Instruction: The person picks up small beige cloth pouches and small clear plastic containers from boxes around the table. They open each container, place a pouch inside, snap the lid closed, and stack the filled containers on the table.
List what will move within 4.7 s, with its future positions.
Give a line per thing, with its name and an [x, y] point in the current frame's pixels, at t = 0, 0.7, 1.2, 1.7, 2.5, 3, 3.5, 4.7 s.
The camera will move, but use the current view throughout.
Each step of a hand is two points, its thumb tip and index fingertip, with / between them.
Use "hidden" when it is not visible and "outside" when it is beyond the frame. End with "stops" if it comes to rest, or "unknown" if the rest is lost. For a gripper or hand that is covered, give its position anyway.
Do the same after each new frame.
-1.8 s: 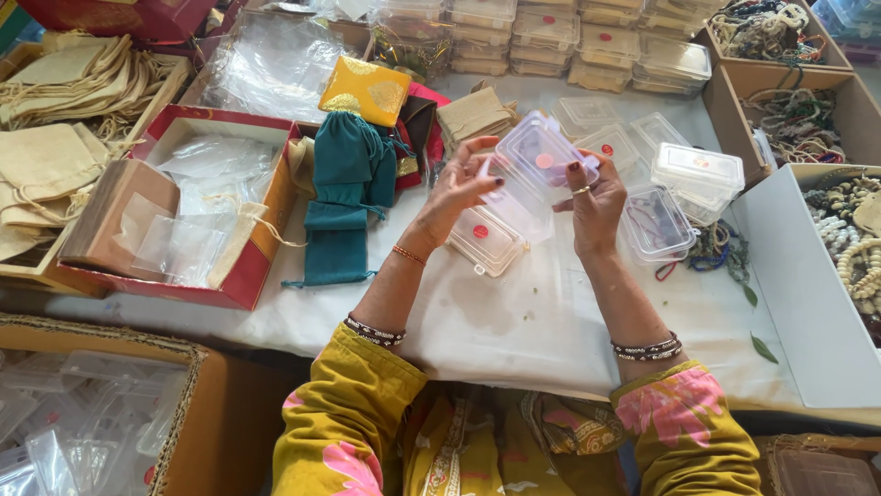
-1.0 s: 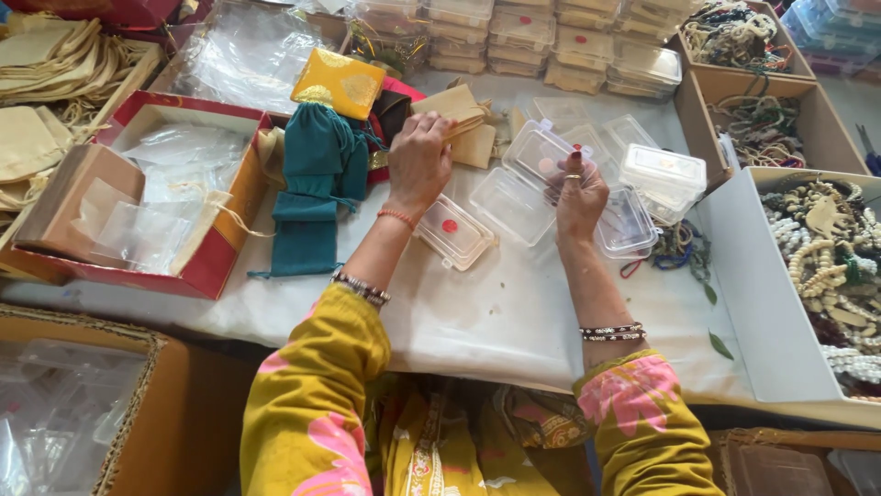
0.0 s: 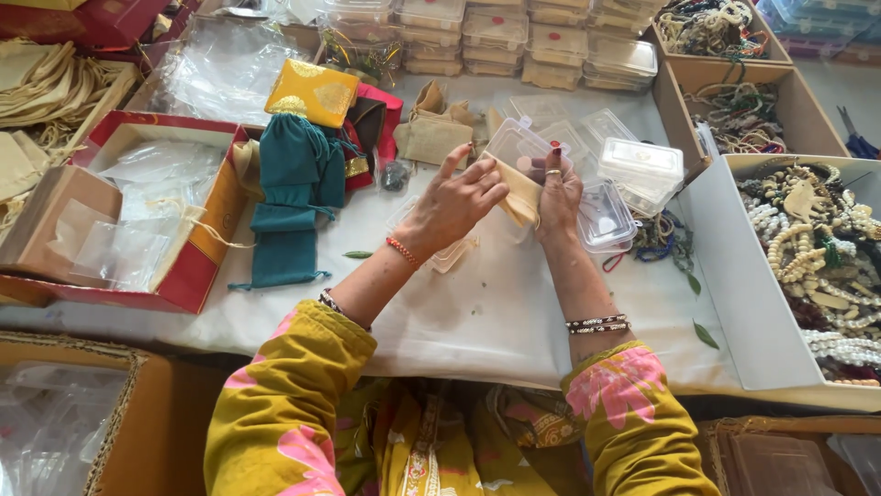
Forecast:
clear plastic container with red sticker: [516, 172] [490, 184] [467, 156] [466, 157] [458, 151] [445, 144] [458, 149] [469, 167]
beige cloth pouch: [512, 190] [489, 211] [475, 189] [476, 194] [473, 187] [467, 177] [477, 185] [482, 176]
left hand: [490, 194]/[501, 185] [468, 167]/[488, 165] [462, 172]/[454, 126] [461, 185]/[458, 128] [460, 177]/[445, 119] [445, 164]/[428, 111] [454, 167]/[436, 107] [490, 195]/[478, 150]
right hand: [558, 150]/[533, 161] [543, 156]/[521, 169] [497, 177]/[492, 174] [497, 177]/[495, 161] [496, 196]/[502, 163] [521, 178]/[513, 166] [499, 182]/[520, 156] [541, 157]/[515, 147]

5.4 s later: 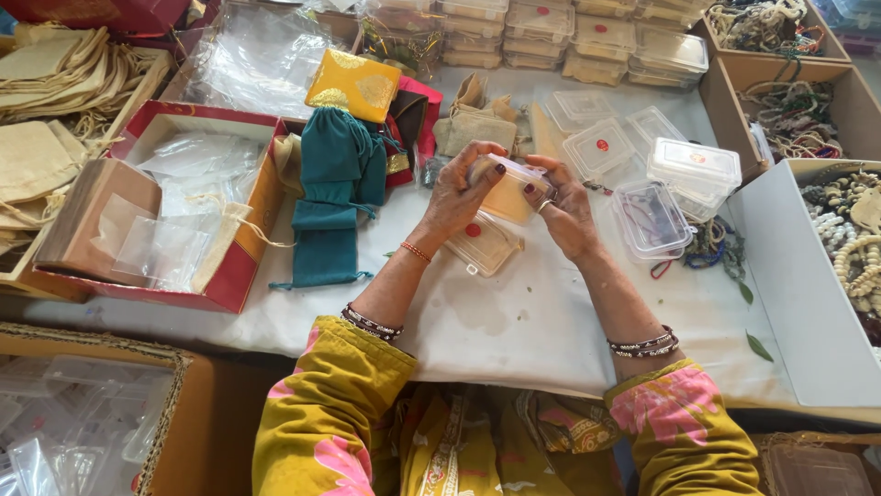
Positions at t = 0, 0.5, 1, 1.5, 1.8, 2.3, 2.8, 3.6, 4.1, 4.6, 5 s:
clear plastic container with red sticker: [511, 187] [468, 220] [489, 240] stops
beige cloth pouch: [507, 197] [469, 224] hidden hidden hidden hidden hidden hidden hidden hidden hidden
clear container with lavender lid: [652, 220] [652, 220] [652, 220] [608, 185] [563, 178] [530, 169] [504, 172] [557, 150] [554, 148] [547, 165] [544, 148]
beige drawstring pouch: [480, 131] [480, 131] [480, 131] [480, 131] [480, 131] [480, 131] [480, 131] [480, 131] [499, 132] [598, 138] [596, 184]
left hand: [503, 170]/[505, 154] [438, 126]/[436, 109] [451, 145]/[454, 135] [463, 155]/[467, 143] [535, 221]/[536, 165] [517, 177]/[500, 114] [473, 146]/[475, 116] [460, 152]/[462, 133] [463, 161]/[468, 134] [512, 123]/[505, 121] [536, 173]/[546, 149]
right hand: [527, 185]/[529, 158] [479, 228]/[480, 205] [565, 169]/[566, 166] [578, 179]/[607, 144] [594, 153]/[600, 140] [587, 160]/[575, 142] [543, 219]/[540, 158] [598, 151]/[584, 157] [594, 149]/[584, 153] [577, 155]/[564, 161] [565, 161]/[554, 162]

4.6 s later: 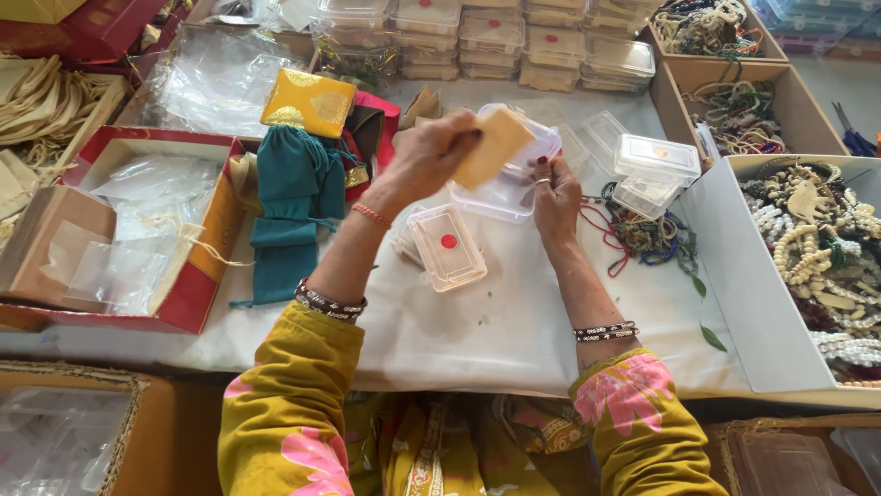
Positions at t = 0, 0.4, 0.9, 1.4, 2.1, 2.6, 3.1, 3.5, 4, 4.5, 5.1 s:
clear container with lavender lid: [512, 168] [508, 152] [513, 144] [467, 126] [493, 143] [501, 153] [507, 154] [505, 158] [504, 159] [489, 170] [478, 164]
beige drawstring pouch: [491, 147] [511, 188] [508, 178] [471, 156] [477, 172] [488, 171] [492, 167] [494, 169] [496, 168] [481, 178] [473, 168]
left hand: [473, 129]/[467, 127] [500, 177]/[508, 153] [464, 162]/[480, 150] [437, 165]/[435, 118] [469, 186]/[465, 127] [452, 199]/[474, 143] [465, 175]/[468, 163] [459, 163]/[441, 131] [456, 170]/[444, 160] [463, 180]/[458, 170] [453, 171]/[449, 143]
right hand: [542, 158]/[530, 164] [530, 164]/[520, 165] [534, 165]/[532, 166] [529, 167]/[517, 152] [501, 183]/[522, 173] [513, 176]/[524, 159] [517, 181]/[529, 157] [519, 178]/[528, 156] [522, 177]/[531, 156] [508, 182]/[517, 164] [534, 162]/[516, 155]

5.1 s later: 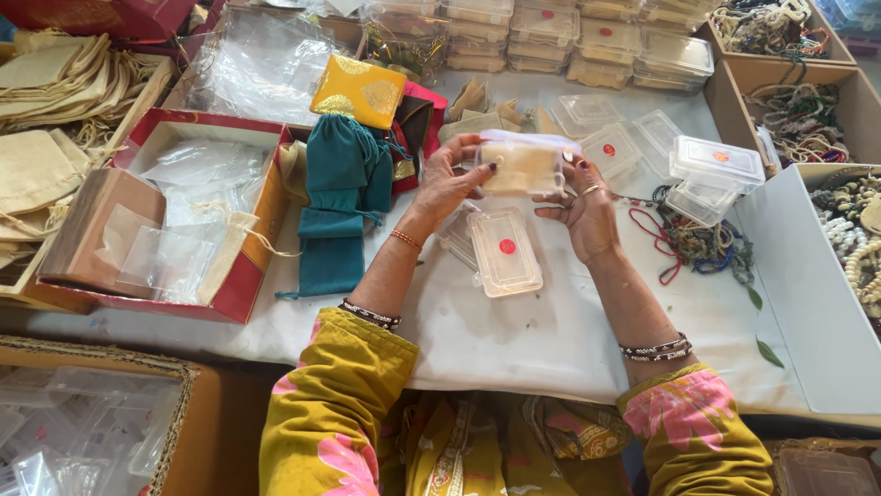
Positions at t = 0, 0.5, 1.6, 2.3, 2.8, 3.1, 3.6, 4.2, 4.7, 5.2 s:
clear container with lavender lid: [524, 163] [532, 170] [522, 163] [520, 161] [532, 157] [530, 170] [527, 178] [523, 182] [531, 180] [582, 150]
beige drawstring pouch: [522, 168] [524, 177] [521, 174] [520, 168] [530, 164] [526, 179] [525, 184] [519, 189] [525, 186] [576, 155]
left hand: [495, 169]/[490, 140] [499, 177]/[492, 139] [492, 168]/[493, 137] [473, 149]/[487, 133] [494, 155]/[500, 139] [500, 157]/[504, 147] [502, 162]/[510, 148] [505, 163]/[512, 151] [504, 161]/[513, 154] [502, 275]/[526, 217]
right hand: [582, 163]/[562, 154] [553, 180]/[564, 177] [565, 171]/[571, 167] [547, 203]/[564, 146] [557, 175]/[573, 151] [552, 179]/[564, 151] [550, 180]/[560, 153] [544, 182]/[555, 156] [544, 180]/[561, 153] [599, 158]/[621, 140]

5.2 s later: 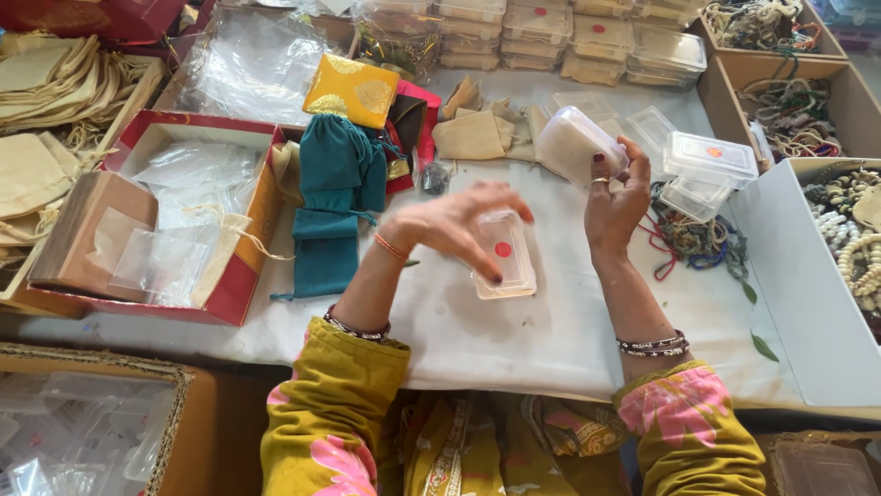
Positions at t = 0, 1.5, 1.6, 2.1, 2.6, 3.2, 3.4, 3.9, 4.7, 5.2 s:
clear plastic container with red sticker: [502, 256] [471, 238] [468, 236] [413, 227] stops
filled clear plastic container: hidden [474, 259] [471, 256] [413, 242] stops
clear container with lavender lid: [580, 147] [472, 212] [469, 211] [413, 199] stops
small clear container with red sticker: [602, 149] [602, 149] [602, 149] [602, 149] [599, 149] [539, 192] [536, 184] [568, 188] [562, 254] [562, 254]
beige cloth pouch: [543, 134] [543, 134] [543, 134] [543, 134] [543, 134] [543, 134] [543, 134] [543, 134] [548, 135] [545, 180]
left hand: [501, 275]/[524, 216] [465, 186]/[473, 172] [463, 185]/[471, 169] [397, 119]/[386, 91] [570, 265]/[574, 260] [547, 213]/[522, 143] [529, 191]/[506, 146] [541, 212]/[544, 175] [544, 229]/[546, 192] [542, 194]/[519, 147]
right hand: [597, 156]/[619, 137] [528, 201]/[533, 258] [529, 198]/[525, 251] [485, 227]/[476, 224] [574, 181]/[595, 148] [544, 181]/[546, 179] [550, 183]/[555, 168] [606, 149]/[590, 161] [574, 166]/[562, 152] [598, 174]/[600, 153]

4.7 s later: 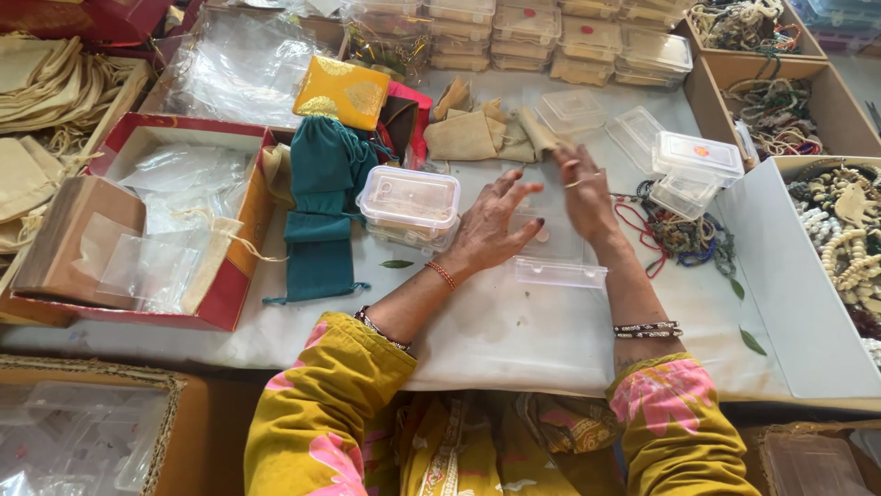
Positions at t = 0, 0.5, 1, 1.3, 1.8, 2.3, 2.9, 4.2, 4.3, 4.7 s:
small clear container with red sticker: [556, 248] [556, 248] [556, 248] [556, 248] [556, 248] [543, 220] [538, 202] [531, 201] [534, 206] [537, 210]
beige cloth pouch: [541, 134] [543, 179] [564, 200] [556, 191] [583, 163] [620, 142] [544, 210] [529, 215] [529, 220] [535, 225]
left hand: [535, 228]/[537, 191] [534, 194]/[510, 146] [530, 204]/[542, 184] [512, 197]/[527, 188] [538, 205]/[539, 171] [521, 206]/[511, 188] [523, 198]/[511, 166] [503, 202]/[508, 153] [499, 201]/[507, 151] [504, 206]/[510, 154]
right hand: [565, 165]/[553, 150] [588, 173]/[590, 152] [583, 176]/[576, 172] [583, 187]/[574, 164] [588, 170]/[584, 155] [638, 149]/[631, 137] [548, 195]/[547, 182] [554, 207]/[552, 178] [549, 206]/[551, 180] [546, 191]/[553, 162]

